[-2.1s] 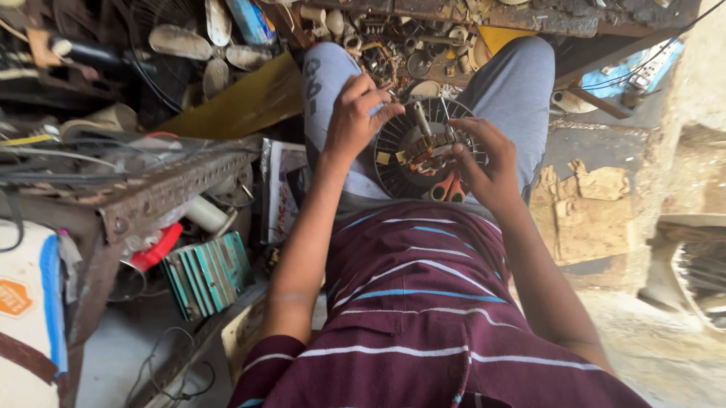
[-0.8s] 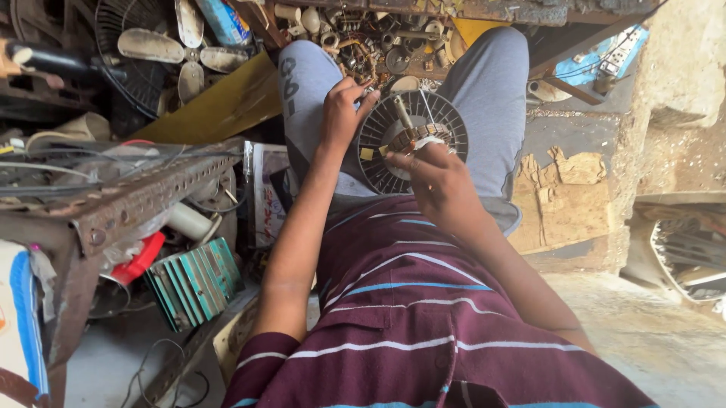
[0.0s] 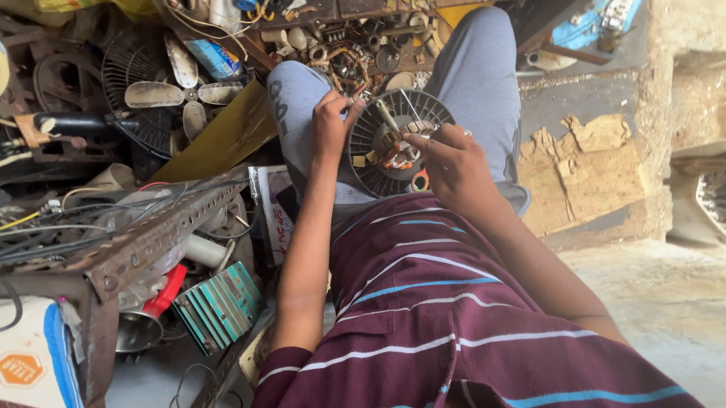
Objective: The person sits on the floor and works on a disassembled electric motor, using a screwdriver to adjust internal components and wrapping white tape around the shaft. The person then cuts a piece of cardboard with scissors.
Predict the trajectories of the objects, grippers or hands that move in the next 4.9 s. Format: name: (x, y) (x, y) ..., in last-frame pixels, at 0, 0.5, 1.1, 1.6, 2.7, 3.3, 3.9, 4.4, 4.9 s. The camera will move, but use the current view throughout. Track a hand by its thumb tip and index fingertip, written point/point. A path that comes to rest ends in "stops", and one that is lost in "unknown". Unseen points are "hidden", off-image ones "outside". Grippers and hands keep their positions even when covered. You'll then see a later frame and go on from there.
motor stator with copper windings: (403, 147) (405, 145) (415, 139) (407, 139) (395, 139) (403, 139) (405, 139) (393, 142) (378, 145)
blue-handled screwdriver: (413, 111) (409, 110) (405, 104) (404, 102) (406, 104) (427, 137) (428, 138) (426, 131) (426, 131)
left hand: (364, 100)/(354, 103) (329, 92)/(327, 84) (389, 121)/(401, 96) (366, 141)/(388, 113) (367, 143)/(386, 113) (365, 145)/(387, 116) (366, 144)/(389, 116) (333, 142)/(346, 97) (314, 128)/(324, 95)
right hand: (430, 162)/(407, 140) (446, 153)/(426, 128) (452, 146)/(435, 120) (439, 139)/(424, 114) (425, 152)/(401, 133) (438, 144)/(422, 113) (440, 145)/(427, 113) (523, 122)/(554, 74) (515, 107)/(540, 55)

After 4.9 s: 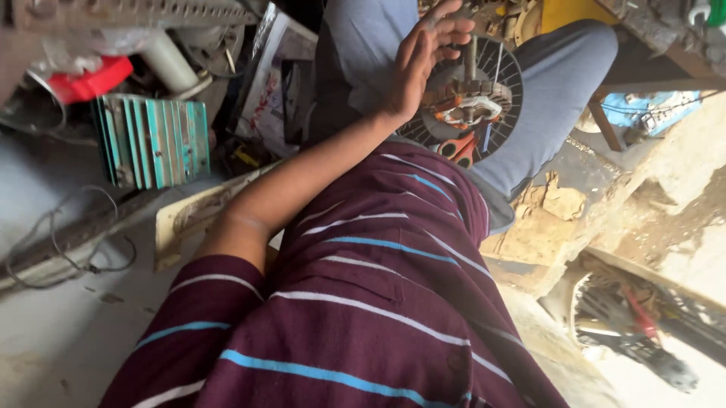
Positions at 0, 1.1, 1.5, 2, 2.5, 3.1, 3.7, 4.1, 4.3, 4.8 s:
motor stator with copper windings: (466, 104) (484, 79) (480, 112) (479, 108) (465, 62) stops
left hand: (421, 34)/(455, 3) (454, 34)/(497, 20) (466, 81)/(458, 61) (483, 75)/(461, 59) outside outside outside outside outside outside
right hand: (644, 173)/(720, 144) (506, 99)/(509, 95) (501, 143)/(521, 116) (491, 146)/(505, 120) outside/(611, 2) outside outside outside outside outside

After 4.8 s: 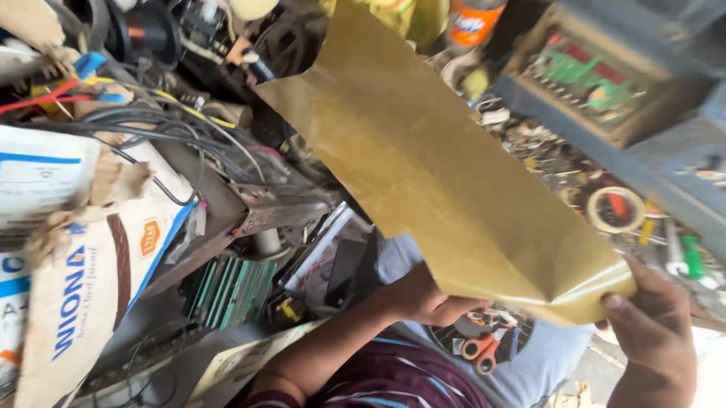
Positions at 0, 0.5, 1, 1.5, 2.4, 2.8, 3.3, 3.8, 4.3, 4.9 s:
yellow printed insulation sheet: (437, 176) (523, 221) (532, 214) (430, 120) (488, 243) (513, 275) (497, 290) (601, 376) outside (635, 376)
left hand: (480, 304)/(489, 283) (429, 237)/(429, 204) (468, 272)/(464, 252) (423, 244)/(420, 222) (427, 293)/(448, 305) (416, 273)/(430, 275) (290, 185)/(268, 152) (379, 223)/(393, 190) (454, 330)/(466, 319) (499, 266)/(496, 262)
right hand: (615, 303)/(607, 270) (617, 407)/(620, 395) (644, 403)/(654, 394) (609, 377)/(643, 357) outside/(623, 353) outside/(667, 386) outside/(700, 407) outside outside outside

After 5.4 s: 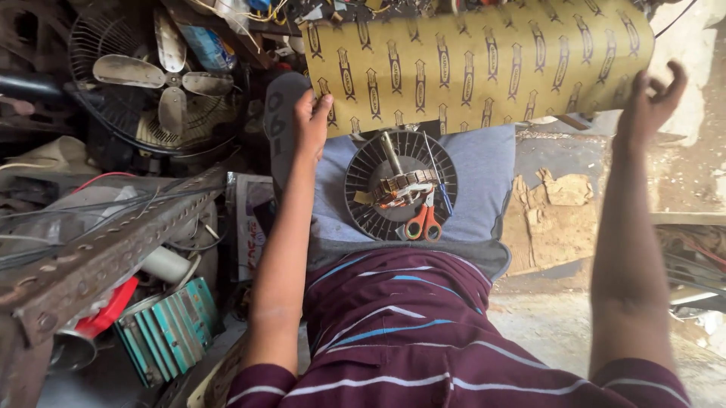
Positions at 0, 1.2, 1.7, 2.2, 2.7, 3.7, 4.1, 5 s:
yellow printed insulation sheet: (476, 66) (495, 121) (343, 94) (201, 156) (249, 99) (253, 81) (238, 76) (278, 115)
left hand: (330, 95)/(334, 91) (299, 56)/(292, 51) (121, 233)/(106, 114) (162, 227)/(94, 192) (248, 135)/(226, 118) (274, 144)/(237, 133) (268, 146)/(237, 133) (270, 140)/(239, 130)
right hand: (643, 70)/(678, 52) (725, 180)/(698, 140) (440, 162)/(451, 155) (400, 239)/(398, 176) (499, 131)/(517, 103) (453, 67)/(459, 65) (483, 114)/(474, 113) (482, 126)/(482, 127)

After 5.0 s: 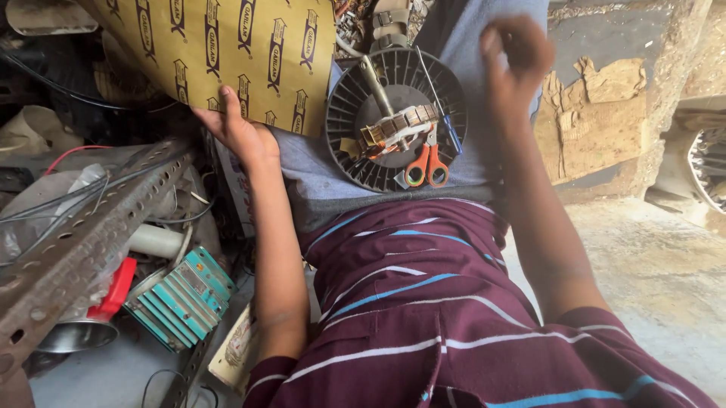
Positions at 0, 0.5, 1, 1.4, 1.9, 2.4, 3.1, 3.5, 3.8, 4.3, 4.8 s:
yellow printed insulation sheet: (233, 57) (243, 63) (196, 94) (301, 71) (328, 72) (328, 67) (347, 73) (361, 80) (348, 84) (345, 94) (354, 101)
small white paper piece: hidden hidden (416, 184) (443, 191) (366, 180) (382, 153) (376, 161) (381, 173) (375, 167) (366, 162) (367, 167)
left hand: (229, 90)/(190, 81) (231, 93)/(192, 79) (163, 148)/(82, 144) (269, 91)/(234, 55) (296, 101)/(289, 63) (362, 154)/(325, 77) (359, 153)/(332, 80) (378, 166)/(358, 105) (374, 166)/(352, 117) (359, 167)/(353, 142) (365, 176)/(352, 147)
right hand: (485, 43)/(485, 44) (417, 197)/(395, 170) (423, 200)/(426, 192) (451, 191)/(456, 178) (374, 175)/(378, 168) (395, 156)/(413, 161) (378, 165)/(381, 148) (384, 162)/(386, 143) (380, 173)/(382, 152) (372, 164)/(377, 149) (374, 167)/(376, 155)

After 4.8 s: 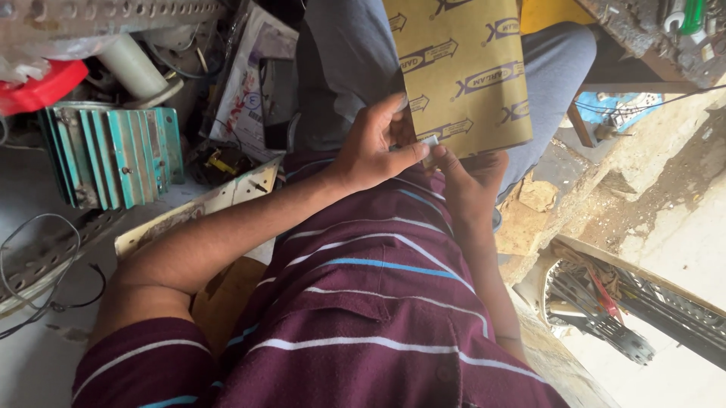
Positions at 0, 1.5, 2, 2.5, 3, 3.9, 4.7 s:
yellow printed insulation sheet: (463, 75) (468, 94) (472, 90) (452, 58) (455, 74) (463, 84) (453, 84)
orange-handled scissors: (448, 164) (448, 164) (448, 164) (448, 164) (468, 165) (457, 220) (452, 215)
small white paper piece: (430, 142) (433, 152) (436, 153) (429, 144) (431, 150) (433, 157) (426, 155)
left hand: (425, 148)/(430, 116) (424, 152)/(426, 118) (436, 155)/(438, 158) (427, 139)/(437, 141) (426, 148)/(437, 152) (427, 155)/(430, 161) (420, 152)/(425, 158)
right hand: (437, 146)/(443, 136) (439, 152)/(452, 136) (438, 155)/(452, 140) (467, 163)/(481, 153) (456, 169)/(479, 154) (453, 244)/(443, 212) (444, 236)/(436, 203)

